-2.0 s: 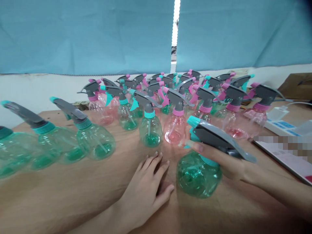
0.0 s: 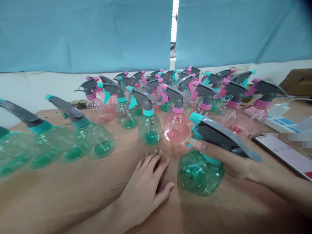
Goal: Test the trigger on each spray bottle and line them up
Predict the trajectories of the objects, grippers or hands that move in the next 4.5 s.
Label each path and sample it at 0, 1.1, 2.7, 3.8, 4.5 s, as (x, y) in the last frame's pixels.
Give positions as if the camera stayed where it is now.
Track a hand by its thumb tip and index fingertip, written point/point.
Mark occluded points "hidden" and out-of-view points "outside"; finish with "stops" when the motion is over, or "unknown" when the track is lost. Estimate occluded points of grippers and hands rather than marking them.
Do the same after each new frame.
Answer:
right hand: (191, 145)/(193, 146) (188, 145)/(176, 139) (188, 148)/(191, 154) (187, 144)/(174, 132) (189, 148)/(194, 152)

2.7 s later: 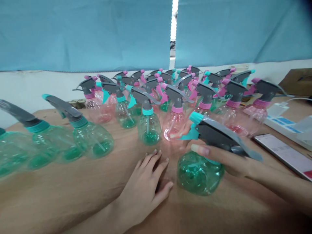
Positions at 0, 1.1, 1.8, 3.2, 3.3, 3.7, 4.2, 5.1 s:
green spray bottle: (203, 162) (202, 161) (202, 161) (202, 159) (202, 159) (200, 160) (196, 165) (191, 171)
right hand: (188, 148)/(191, 154) (187, 144)/(174, 131) (188, 148)/(193, 152) (186, 144)/(184, 148) (185, 143)/(183, 146) (180, 146)/(178, 137) (178, 152)/(177, 146) (180, 163)/(177, 161)

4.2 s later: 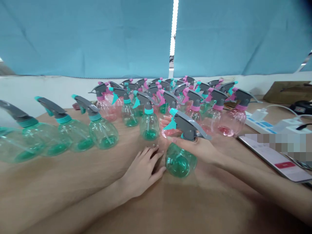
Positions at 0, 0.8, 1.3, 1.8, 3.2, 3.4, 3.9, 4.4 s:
green spray bottle: (183, 149) (179, 154) (180, 153) hidden (125, 124) stops
left hand: (163, 168)/(164, 154) (151, 168)/(152, 153) (150, 167)/(152, 154) (151, 168)/(151, 154) (121, 196)/(129, 178) (120, 196)/(128, 178) (120, 193)/(127, 176) (128, 177)/(134, 167)
right hand: (169, 138)/(169, 135) (170, 146)/(168, 145) (167, 143)/(164, 142) unknown

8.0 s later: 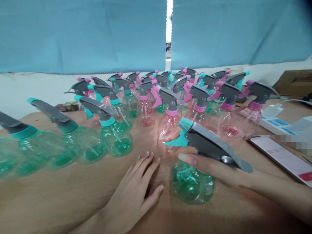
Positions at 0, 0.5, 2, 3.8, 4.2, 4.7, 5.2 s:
green spray bottle: (195, 169) (194, 169) (196, 168) (195, 169) (195, 169) (195, 169) (195, 160)
right hand: (179, 159)/(168, 156) (180, 156)/(174, 156) (182, 158)/(195, 171) (183, 161)/(160, 161) unknown

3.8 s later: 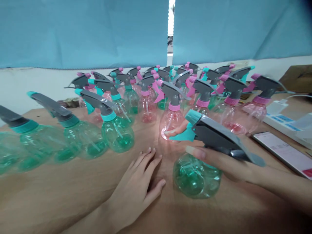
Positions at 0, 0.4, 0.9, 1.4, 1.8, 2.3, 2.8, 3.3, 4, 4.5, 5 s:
green spray bottle: (200, 162) (200, 162) (200, 162) (200, 153) (199, 148) (200, 148) (199, 148) (199, 148) (202, 150) (200, 153) (201, 153)
left hand: (161, 179)/(162, 157) (162, 179)/(163, 158) (162, 180)/(162, 158) (163, 179)/(162, 158) (163, 179)/(162, 157) (164, 178)/(162, 158) (164, 178)/(164, 158) (164, 178)/(164, 159) (164, 178)/(164, 159) (164, 178)/(163, 159) (160, 185)/(160, 165)

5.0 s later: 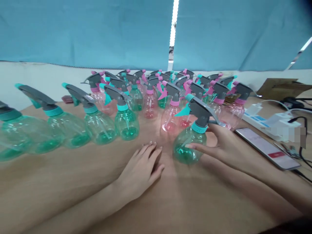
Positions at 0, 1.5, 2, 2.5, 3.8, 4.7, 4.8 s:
green spray bottle: (194, 135) (149, 111) stops
pink spray bottle: (173, 110) (173, 110) (173, 110) (174, 111) (203, 140) (202, 126) (201, 127)
left hand: (161, 164)/(161, 150) (142, 170)/(148, 157) (146, 166)/(151, 155) (157, 158)/(162, 149) (206, 169)/(197, 133) (173, 161)/(173, 143) (173, 161)/(173, 143)
right hand: (188, 145)/(192, 130) (150, 124)/(156, 103) (177, 112)/(181, 105) (167, 111)/(178, 112) (195, 120)/(194, 125) (192, 113)/(201, 118) (191, 115)/(199, 118)

